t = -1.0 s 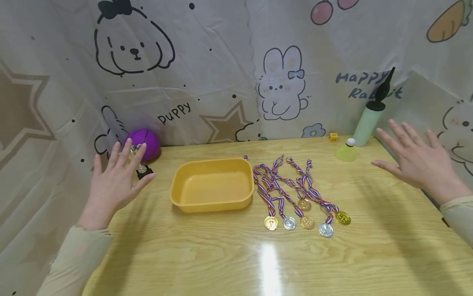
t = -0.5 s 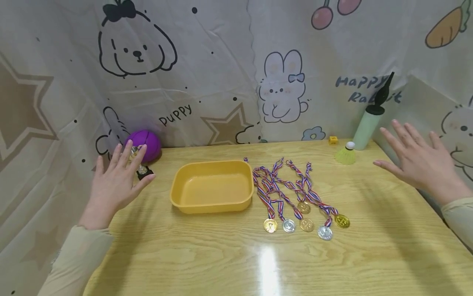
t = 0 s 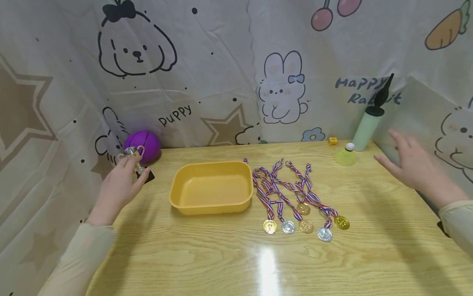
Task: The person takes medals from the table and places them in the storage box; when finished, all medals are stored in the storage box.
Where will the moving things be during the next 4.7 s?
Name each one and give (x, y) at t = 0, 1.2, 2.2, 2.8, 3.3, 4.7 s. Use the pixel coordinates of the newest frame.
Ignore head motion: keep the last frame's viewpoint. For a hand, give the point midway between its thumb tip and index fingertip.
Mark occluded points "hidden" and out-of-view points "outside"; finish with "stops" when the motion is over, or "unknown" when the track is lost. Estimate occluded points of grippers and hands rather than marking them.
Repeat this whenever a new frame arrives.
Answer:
gold medal with striped ribbon: (341, 222) (341, 222) (341, 222) (344, 221) (343, 219) (343, 208)
left hand: (148, 163) (173, 188) stops
right hand: (377, 142) (337, 183) (325, 205) (325, 207) (328, 203) (332, 193)

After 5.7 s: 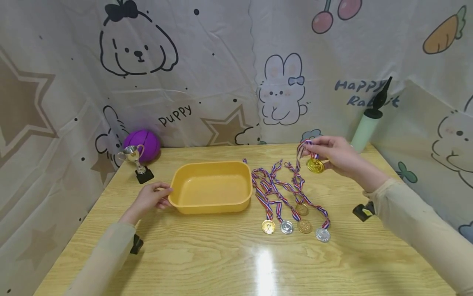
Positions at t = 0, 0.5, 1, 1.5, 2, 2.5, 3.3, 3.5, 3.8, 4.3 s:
gold medal with striped ribbon: (315, 164) (260, 162) (209, 172) (191, 192) (194, 198) (200, 203) stops
right hand: (303, 148) (251, 143) (210, 156) (199, 174) (201, 185) (204, 185) (242, 171) (265, 170) (292, 178) (317, 196)

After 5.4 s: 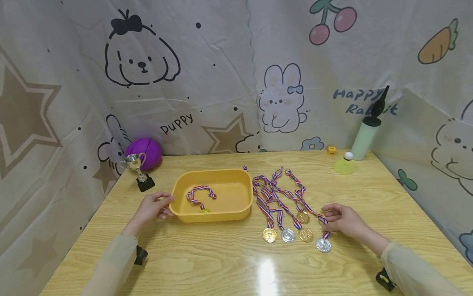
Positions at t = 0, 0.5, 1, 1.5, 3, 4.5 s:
silver medal with striped ribbon: (323, 244) (323, 245) (325, 241) (326, 236) (315, 193) (202, 197)
right hand: (319, 217) (319, 218) (321, 218) (321, 211) (311, 165) (200, 171)

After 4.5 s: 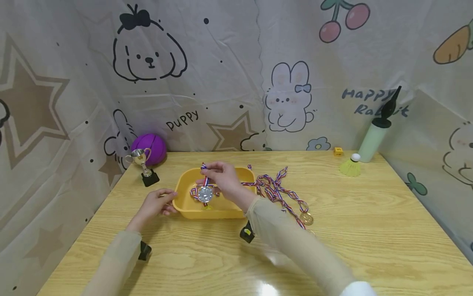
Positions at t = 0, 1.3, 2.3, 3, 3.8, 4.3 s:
silver medal with striped ribbon: (205, 194) (216, 201) (222, 206) stops
right hand: (204, 169) (217, 181) (217, 182) (259, 170) (304, 192) (301, 199)

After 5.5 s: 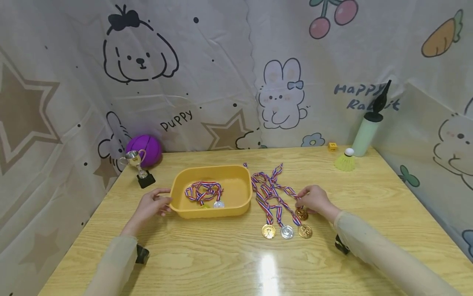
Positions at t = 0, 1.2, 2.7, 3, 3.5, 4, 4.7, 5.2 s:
bronze medal with striped ribbon: (302, 213) (307, 208) (296, 178) (281, 174) (249, 172) (234, 174) (230, 189) (226, 195)
right hand: (296, 200) (298, 192) (288, 162) (273, 157) (244, 156) (228, 158) (228, 174) (224, 179)

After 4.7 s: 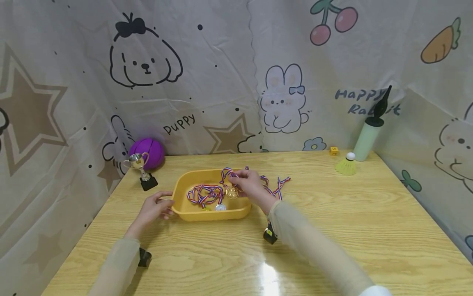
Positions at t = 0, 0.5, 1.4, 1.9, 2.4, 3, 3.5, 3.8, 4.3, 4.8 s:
bronze medal with striped ribbon: (232, 192) (228, 197) (229, 202) (230, 205) stops
right hand: (230, 177) (226, 182) (223, 187) (223, 190) (222, 189) (238, 174) (273, 178) (285, 188) (291, 210) (290, 214)

